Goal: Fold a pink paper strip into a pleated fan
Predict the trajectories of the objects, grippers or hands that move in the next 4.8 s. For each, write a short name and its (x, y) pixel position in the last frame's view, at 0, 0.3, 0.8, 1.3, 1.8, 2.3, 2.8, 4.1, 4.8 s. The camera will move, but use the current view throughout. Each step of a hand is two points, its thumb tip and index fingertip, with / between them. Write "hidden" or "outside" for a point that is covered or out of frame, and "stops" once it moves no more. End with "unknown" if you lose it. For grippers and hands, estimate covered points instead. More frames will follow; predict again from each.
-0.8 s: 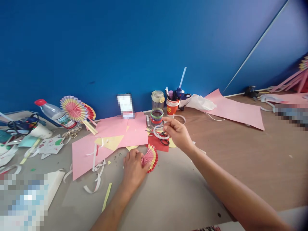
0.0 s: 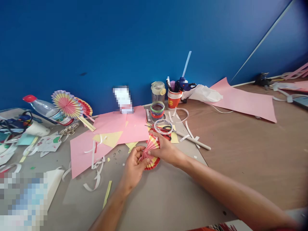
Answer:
pink pleated paper fan with red and yellow edge: (151, 153) (152, 155) (150, 155) (150, 158) (152, 162) (152, 163) (146, 154) (145, 154) (144, 147)
left hand: (151, 157)/(146, 149) (152, 158)/(149, 151) (151, 160)/(148, 152) (150, 158)/(149, 157) (153, 163)/(150, 163) (152, 165)/(152, 162) (145, 154)/(146, 150) (144, 151)/(147, 147) (149, 155)/(150, 151)
right hand: (149, 152)/(149, 133) (151, 152)/(149, 134) (151, 156)/(148, 137) (150, 158)/(148, 139) (152, 160)/(147, 142) (152, 161)/(147, 143) (152, 160)/(144, 146) (153, 151)/(147, 133) (153, 149)/(148, 133)

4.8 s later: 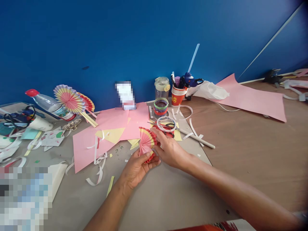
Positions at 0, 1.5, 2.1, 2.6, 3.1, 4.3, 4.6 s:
pink pleated paper fan with red and yellow edge: (147, 144) (149, 150) (152, 156) (153, 151) stops
left hand: (153, 152)/(153, 148) (152, 163)/(153, 166) (152, 174)/(154, 176) (151, 152)/(153, 143) (157, 153)/(157, 151) (153, 152)/(155, 153) (155, 153)/(155, 155)
right hand: (156, 146)/(151, 130) (160, 138)/(151, 129) (158, 140)/(152, 130) (161, 136)/(154, 128) (158, 140)/(152, 131) (152, 142)/(150, 134) (155, 139)/(151, 133)

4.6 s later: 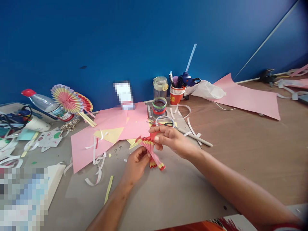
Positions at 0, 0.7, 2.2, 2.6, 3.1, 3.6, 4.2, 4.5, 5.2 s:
pink pleated paper fan with red and yellow edge: (151, 151) (143, 144) (142, 143) (142, 144) (142, 144) (144, 145) (146, 150) stops
left hand: (154, 151)/(154, 154) (145, 147)/(144, 150) (146, 149)/(148, 154) (147, 149)/(150, 153) (149, 151)/(151, 150) (148, 151)/(149, 156) (148, 151)/(150, 155) (150, 152)/(150, 157) (152, 155)/(151, 156)
right hand: (153, 138)/(149, 132) (151, 146)/(150, 144) (151, 155)/(145, 150) (151, 156)/(144, 150) (148, 160)/(144, 151) (146, 163)/(146, 154) (152, 153)/(147, 151) (153, 152)/(147, 151) (152, 153)/(148, 154)

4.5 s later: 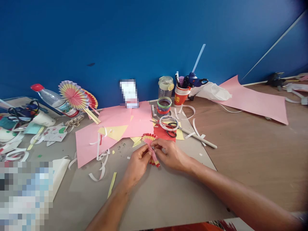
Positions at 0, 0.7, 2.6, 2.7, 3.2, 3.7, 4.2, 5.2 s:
pink pleated paper fan with red and yellow edge: (151, 149) (150, 149) (143, 145) (144, 145) (141, 145) (143, 144) (144, 146) (141, 152)
left hand: (155, 151)/(155, 155) (156, 154)/(155, 154) (144, 143)/(143, 142) (144, 144)/(143, 144) (142, 143)/(140, 143) (144, 144)/(142, 144) (145, 144)/(143, 145) (143, 149)/(145, 135)
right hand: (157, 150)/(151, 149) (156, 151)/(152, 153) (171, 129)/(165, 129) (172, 130)/(166, 129) (165, 144)/(164, 145) (177, 124)/(172, 121) (171, 133)/(167, 135) (149, 139)/(150, 146)

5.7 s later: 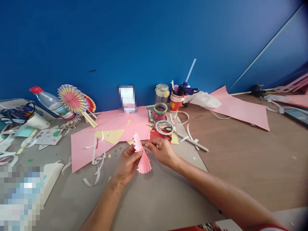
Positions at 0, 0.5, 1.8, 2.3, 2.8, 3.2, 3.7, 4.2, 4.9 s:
pink pleated paper fan with red and yellow edge: (142, 154) (137, 153) (124, 147) (142, 154) (143, 151) (144, 153) (149, 157) (159, 168) (144, 145)
left hand: (144, 150)/(144, 145) (140, 148)/(139, 147) (128, 144)/(127, 135) (146, 151)/(145, 149) (146, 150)/(142, 150) (146, 152)/(142, 152) (147, 155)/(145, 156) (153, 166)/(151, 165) (140, 150)/(140, 150)
right hand: (146, 144)/(145, 150) (147, 146)/(149, 154) (160, 137)/(159, 140) (154, 146)/(153, 151) (156, 150)/(157, 154) (156, 149)/(158, 153) (161, 150)/(162, 156) (156, 143)/(156, 145) (154, 157)/(153, 161)

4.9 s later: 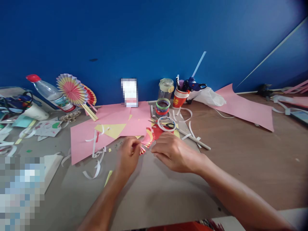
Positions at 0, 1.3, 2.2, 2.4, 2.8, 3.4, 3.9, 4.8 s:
pink pleated paper fan with red and yellow edge: (146, 141) (131, 138) (137, 143) (137, 143) (136, 144) (136, 148) (131, 146) (131, 145)
left hand: (142, 145)/(141, 146) (134, 141)/(133, 139) (140, 144)/(140, 141) (140, 145)/(141, 141) (139, 145)/(140, 141) (142, 147)/(143, 144) (138, 146)/(138, 143) (138, 146)/(138, 142)
right hand: (156, 153)/(155, 157) (153, 141)/(149, 143) (152, 151)/(143, 141) (147, 151)/(141, 146) (153, 140)/(150, 142) (159, 132)/(155, 134) (164, 123)/(163, 127) (151, 152)/(150, 151)

